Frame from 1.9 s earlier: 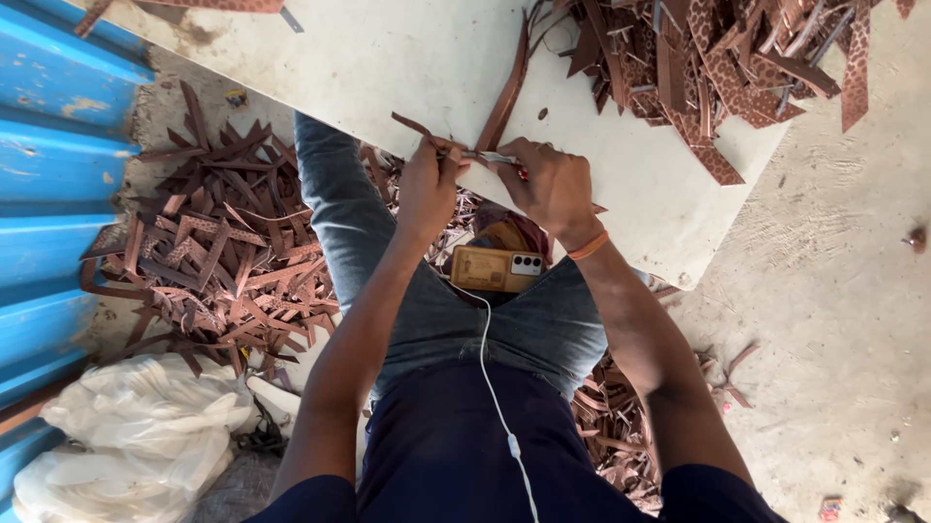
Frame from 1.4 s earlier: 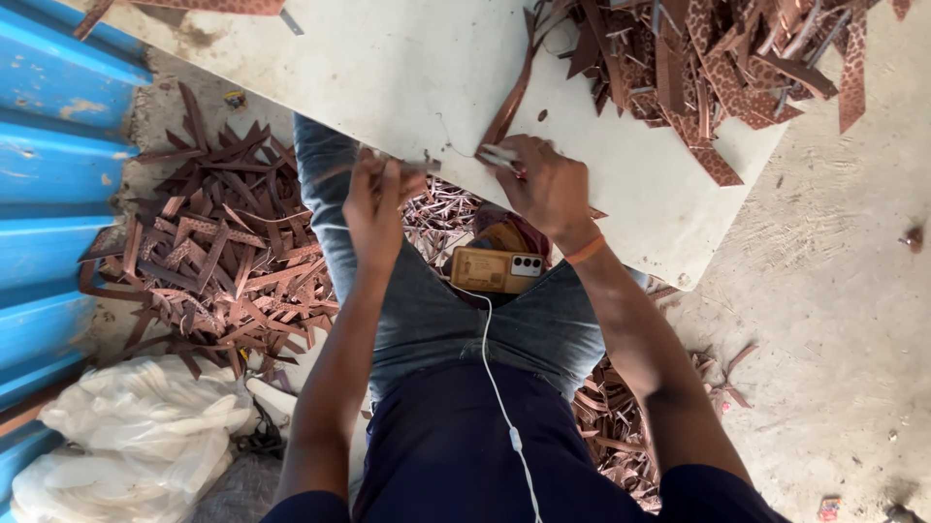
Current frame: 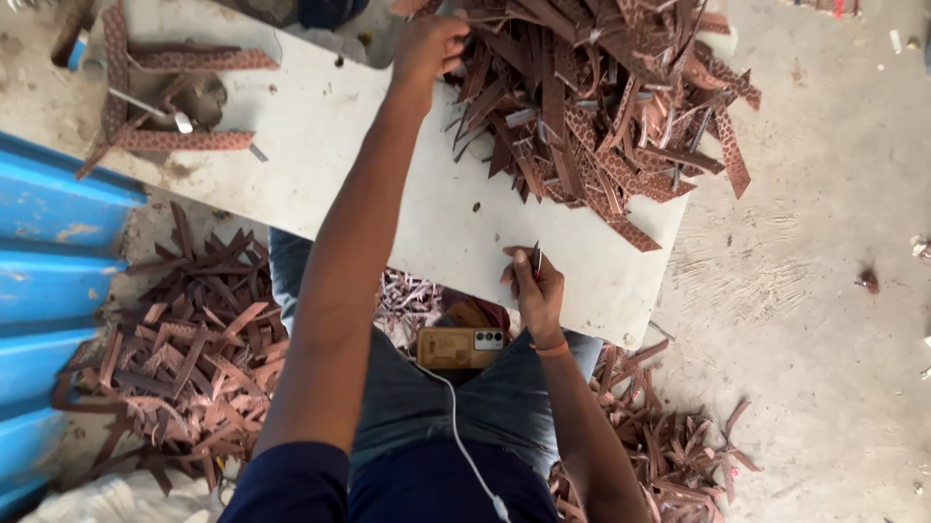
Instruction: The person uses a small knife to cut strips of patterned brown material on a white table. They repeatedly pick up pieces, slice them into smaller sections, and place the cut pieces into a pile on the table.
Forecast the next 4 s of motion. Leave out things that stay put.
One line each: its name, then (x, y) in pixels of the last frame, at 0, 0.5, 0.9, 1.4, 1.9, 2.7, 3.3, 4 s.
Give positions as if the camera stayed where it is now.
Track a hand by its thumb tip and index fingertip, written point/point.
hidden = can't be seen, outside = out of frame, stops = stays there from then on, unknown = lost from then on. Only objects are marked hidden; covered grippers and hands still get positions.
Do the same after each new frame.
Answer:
small red-handled cutter: (535, 260) (547, 259) (483, 270) (458, 229) (456, 251) (419, 248) stops
brown V-shaped strap: (463, 29) (389, 242) (410, 212) (416, 215) (426, 218) (421, 219) (413, 218) (410, 221)
left hand: (460, 21)/(464, 35) (377, 260)/(383, 263) (414, 239)/(405, 231) (417, 256)/(415, 242) (398, 254)/(406, 239) (402, 243)/(404, 240) (392, 240)/(399, 239) (381, 241)/(390, 243)
right hand: (520, 252)/(506, 252) (533, 248)/(516, 248) (470, 269)/(478, 256) (447, 230)/(456, 229) (433, 256)/(446, 238) (422, 253)/(424, 244) stops

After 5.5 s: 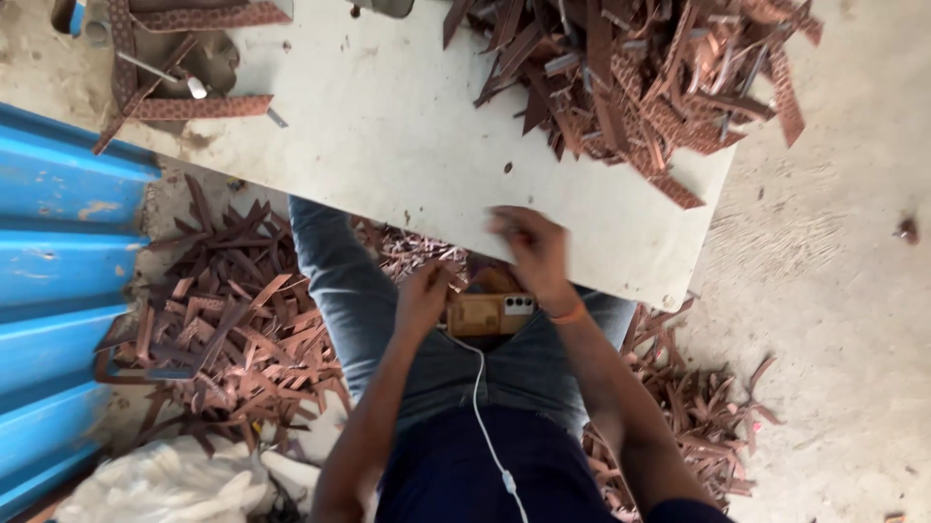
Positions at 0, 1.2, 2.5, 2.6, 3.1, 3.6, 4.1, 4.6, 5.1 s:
small red-handled cutter: (512, 230) (567, 226) (561, 225) (565, 220) (568, 218) (563, 215) (567, 227) (503, 196) (511, 188)
brown patterned V-shaped strap: hidden outside (320, 271) (288, 300) hidden hidden hidden hidden hidden
brown V-shaped strap: hidden hidden hidden hidden outside outside (449, 176) (463, 158) (463, 163)
left hand: (443, 257)/(452, 260) outside (404, 177)/(401, 158) (533, 73)/(538, 58) (712, 7)/(711, 6) (573, 8)/outside (427, 179)/(424, 166) (467, 200)/(463, 187) (464, 202)/(454, 191)
right hand: (507, 226)/(497, 212) (555, 215)/(549, 215) (552, 217)/(552, 211) (556, 216)/(557, 210) (559, 211)/(559, 206) (557, 212)/(553, 206) (549, 212)/(550, 203) (505, 205)/(503, 180) (514, 192)/(507, 170)

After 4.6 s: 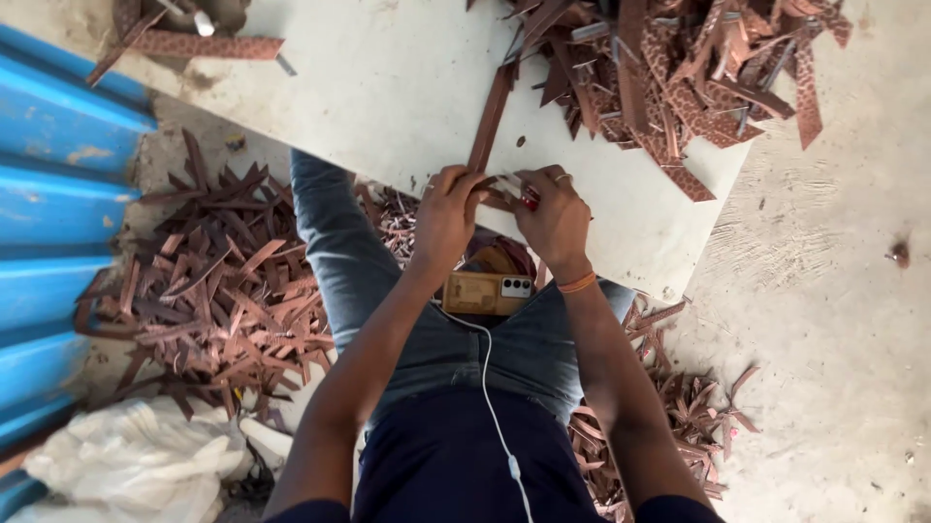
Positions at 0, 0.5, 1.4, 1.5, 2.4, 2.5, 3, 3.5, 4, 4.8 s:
brown V-shaped strap: (482, 148) (482, 154) (500, 150) (501, 150) (500, 152) (499, 152) (504, 155) (501, 155) stops
left hand: (482, 192)/(478, 178) (478, 194)/(469, 181) (475, 183)/(485, 174) (478, 180)/(486, 174) (465, 183)/(477, 174) (460, 183)/(477, 170) (481, 195)/(486, 187) (465, 195)/(478, 177) (473, 174)/(475, 181) (471, 174)/(475, 184)
right hand: (521, 201)/(522, 175) (531, 188)/(527, 165) (516, 197)/(522, 174) (518, 199)/(518, 176) (513, 195)/(511, 181) (516, 197)/(515, 177) (507, 190)/(509, 178) (514, 197)/(509, 181) (514, 199)/(510, 182) (511, 196)/(516, 193)

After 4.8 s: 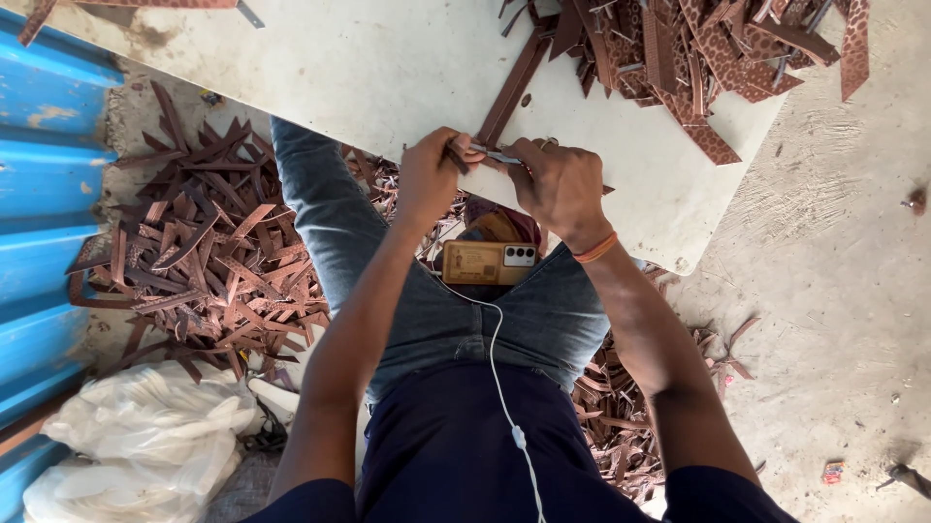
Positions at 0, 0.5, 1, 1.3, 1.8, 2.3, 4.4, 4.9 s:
small red-handled cutter: (500, 155) (500, 153) (505, 160) (497, 154) (497, 157) (492, 158) (622, 191) (620, 191)
left hand: (467, 137)/(470, 147) (465, 159)/(467, 150) (444, 157)/(457, 150) (462, 154)/(459, 156) (435, 159)/(451, 155) (439, 159)/(447, 161) unknown
right hand: (512, 162)/(517, 159) (503, 159)/(506, 147) (504, 164)/(516, 154) (496, 159)/(505, 151) (493, 162)/(499, 150) (493, 160)/(501, 158) (616, 172)/(602, 174) (614, 170)/(602, 173)

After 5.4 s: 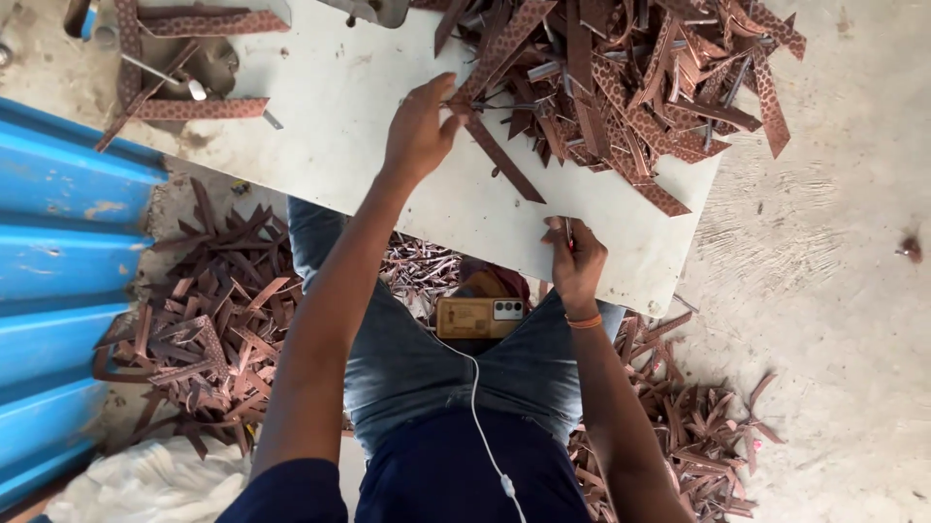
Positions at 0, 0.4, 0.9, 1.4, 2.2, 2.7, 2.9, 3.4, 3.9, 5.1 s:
small red-handled cutter: (569, 235) (578, 232) (577, 231) (493, 212) (474, 211) (482, 218) (508, 208) (479, 218) stops
brown V-shaped strap: (477, 105) (420, 142) (439, 197) (449, 186) stops
left hand: (456, 110)/(448, 75) (397, 169)/(388, 162) (427, 215)/(432, 194) (452, 221)/(446, 211) (452, 232)/(445, 209) (456, 217)/(449, 206) (448, 208)/(446, 202) (443, 205)/(443, 203) (442, 207)/(441, 204) (439, 211)/(439, 206)
right hand: (557, 220)/(550, 221) (562, 216)/(551, 219) (559, 216)/(552, 218) (499, 218)/(489, 189) (447, 201)/(448, 197) (458, 209)/(457, 204) (483, 201)/(488, 198) (473, 217)/(474, 202) (472, 218)/(471, 205) (469, 215)/(467, 209)

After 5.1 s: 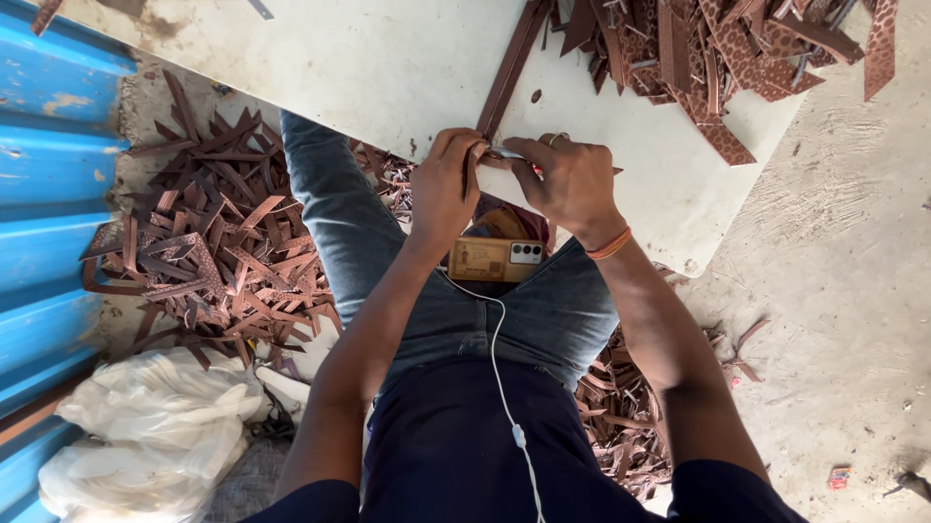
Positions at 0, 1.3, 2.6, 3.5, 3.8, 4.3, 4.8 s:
small red-handled cutter: (518, 161) (501, 150) (497, 158) (497, 160) (497, 158) stops
left hand: (478, 147)/(479, 141) (477, 158)/(478, 142) (475, 151)/(472, 148) (472, 154)/(466, 148) (452, 134)/(462, 143) (462, 170)/(465, 157) (451, 152)/(457, 158)
right hand: (513, 154)/(511, 147) (507, 154)/(506, 146) (507, 162)/(505, 154) (496, 165)/(511, 160) (496, 163)/(508, 157) stops

